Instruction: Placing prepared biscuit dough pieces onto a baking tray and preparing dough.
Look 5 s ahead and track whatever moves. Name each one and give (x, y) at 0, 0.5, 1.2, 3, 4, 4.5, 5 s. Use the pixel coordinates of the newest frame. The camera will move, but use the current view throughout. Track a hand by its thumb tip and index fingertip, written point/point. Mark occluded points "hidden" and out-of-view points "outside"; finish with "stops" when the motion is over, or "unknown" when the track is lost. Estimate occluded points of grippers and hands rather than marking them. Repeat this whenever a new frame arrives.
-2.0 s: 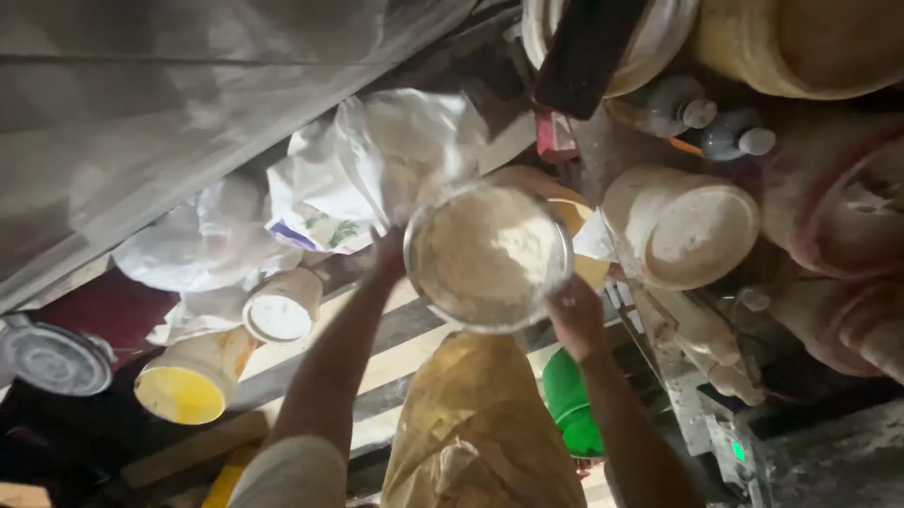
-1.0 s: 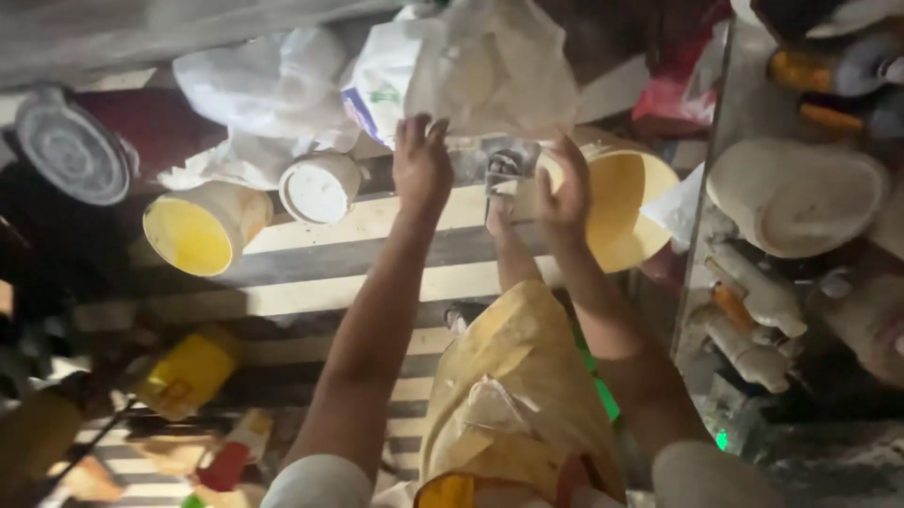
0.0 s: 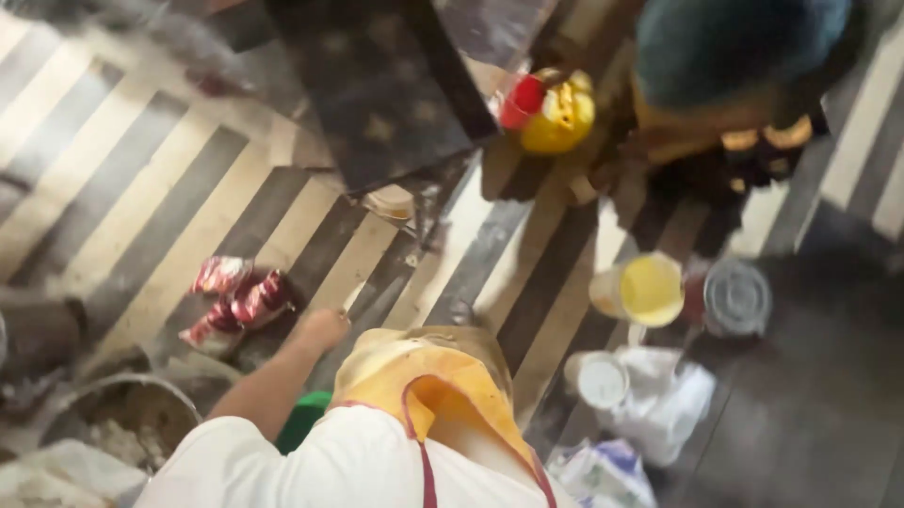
black baking tray: (379, 82) (379, 82) (436, 68) (460, 69) stops
left hand: (345, 319)/(341, 320) (319, 241)/(315, 239) outside outside outside outside outside
right hand: (507, 497)/(515, 475) (434, 108)/(435, 93) (388, 101)/(384, 85) unknown

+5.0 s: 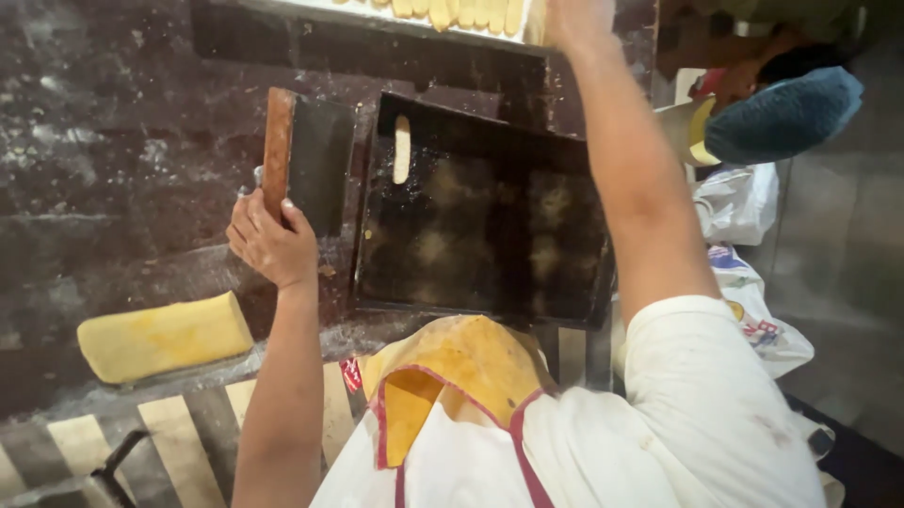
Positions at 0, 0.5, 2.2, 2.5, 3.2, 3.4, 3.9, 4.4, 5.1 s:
biscuit dough strip: hidden (533, 101) (403, 258) stops
biscuit dough strip: hidden hidden hidden (533, 65) (471, 184) (480, 181) (484, 169) stops
left hand: (285, 202)/(257, 189) (281, 217)/(252, 204) (279, 218)/(252, 203) (292, 227)/(258, 210) (455, 180)/(453, 169) (448, 178)/(447, 159) (419, 235)/(415, 215) (442, 238)/(443, 223) (444, 211)/(444, 198)

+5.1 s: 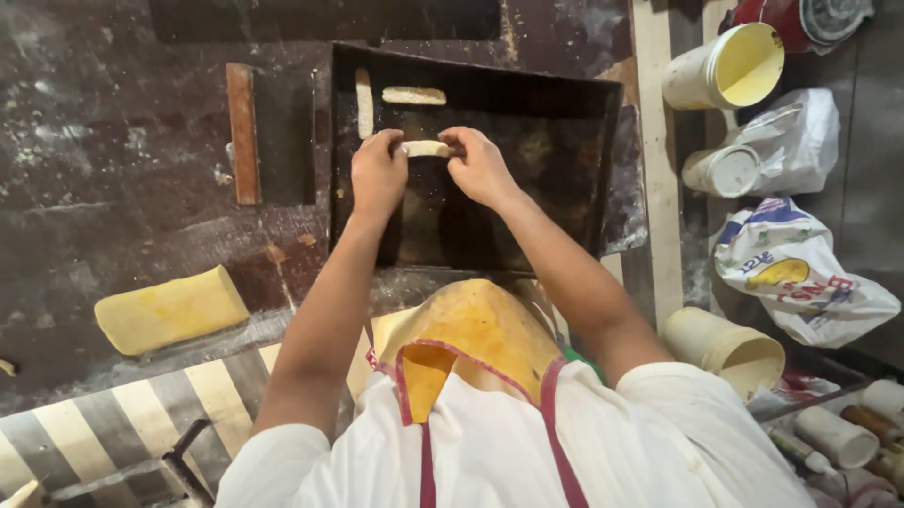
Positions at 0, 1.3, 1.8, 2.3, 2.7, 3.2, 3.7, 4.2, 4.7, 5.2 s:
biscuit dough strip: hidden hidden hidden outside (424, 212) (431, 200) (435, 195) (427, 187) stops
biscuit dough strip: hidden hidden hidden hidden hidden hidden hidden hidden (430, 67) (435, 239)
left hand: (400, 144)/(398, 132) (402, 144)/(404, 112) (374, 171)/(368, 143) (397, 202)/(397, 188) (400, 210)/(410, 210) (404, 202)/(402, 183) (418, 205)/(422, 180) (402, 197)/(400, 175) (412, 213)/(416, 204) (413, 238)/(412, 225)
right hand: (455, 158)/(443, 136) (446, 142)/(443, 126) unknown

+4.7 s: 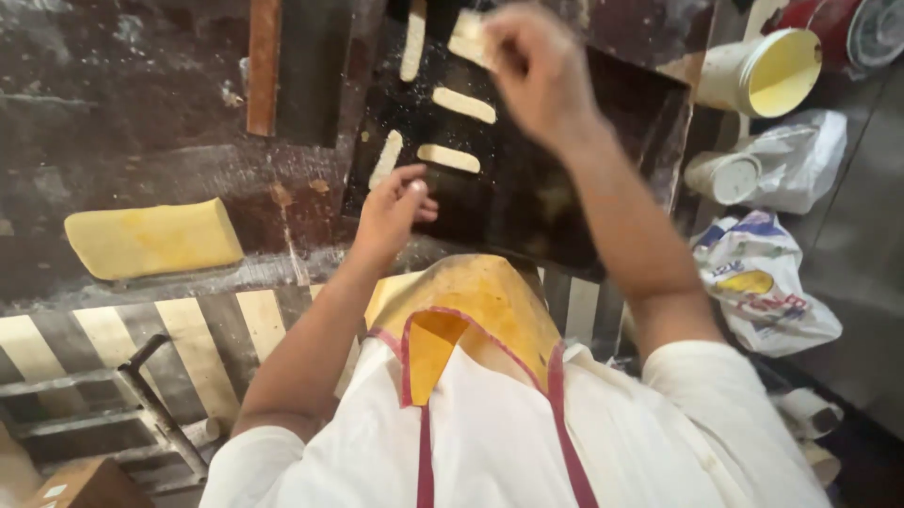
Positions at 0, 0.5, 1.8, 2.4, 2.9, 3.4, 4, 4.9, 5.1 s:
biscuit dough strip: (472, 25) (439, 219) (431, 217) stops
biscuit dough strip: hidden hidden outside (536, 133) (533, 93) (551, 97) stops
biscuit dough strip: hidden hidden hidden hidden hidden hidden (548, 39) (563, 151) (540, 149)
left hand: (420, 184)/(426, 174) (415, 209)/(417, 195) (445, 151)/(448, 138) (518, 120)/(521, 114) (481, 103)/(483, 80) (389, 222)/(385, 203) (454, 173)/(463, 176) (546, 145)/(547, 130) (508, 167)/(507, 143)
right hand: (494, 50)/(492, 35) (464, 240)/(462, 209) outside (565, 141)/(569, 126) (574, 111)/(582, 91) outside (578, 44)/(580, 21) (595, 159)/(607, 139) (623, 152)/(633, 136)

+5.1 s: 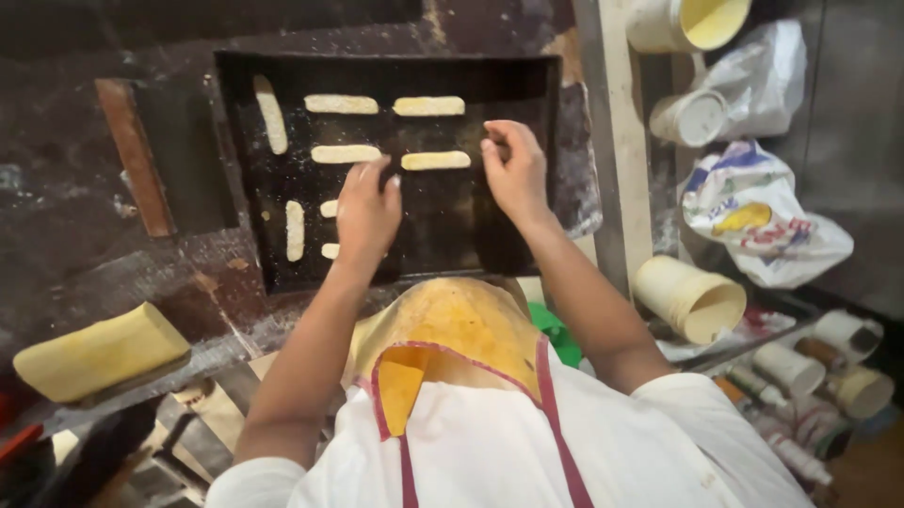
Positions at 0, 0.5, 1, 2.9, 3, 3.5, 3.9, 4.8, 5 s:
biscuit dough strip: hidden hidden hidden (456, 212) (456, 212) (456, 212) (456, 212) (456, 212) (457, 232)
biscuit dough strip: hidden hidden hidden hidden outside outside (362, 61) (465, 272) (450, 273)
left hand: (393, 181)/(385, 161) (315, 234)/(303, 217) (308, 212)/(309, 199) (290, 250)/(289, 235) (292, 251)/(291, 235) (296, 253)/(294, 237) (306, 237)/(307, 223) (438, 277)/(437, 261) (446, 262)/(445, 232)

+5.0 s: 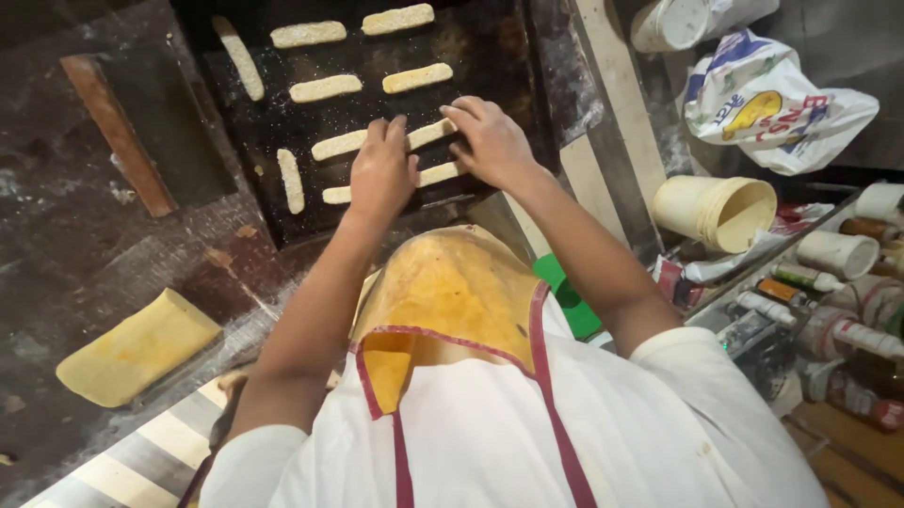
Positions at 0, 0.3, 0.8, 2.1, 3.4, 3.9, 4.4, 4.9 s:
biscuit dough strip: hidden hidden hidden hidden hidden outside (496, 104) (494, 91)
left hand: (415, 157)/(403, 121) (394, 145)/(393, 122) (298, 163)/(280, 138) (449, 25)/(449, 5) (253, 221)/(240, 201) (168, 102)/(188, 83) (469, 112)/(468, 98) (427, 108)/(428, 75)
right hand: (459, 143)/(450, 113) (435, 138)/(426, 110) outside (499, 9)/outside outside outside (537, 113)/(519, 88) (524, 105)/(518, 86)

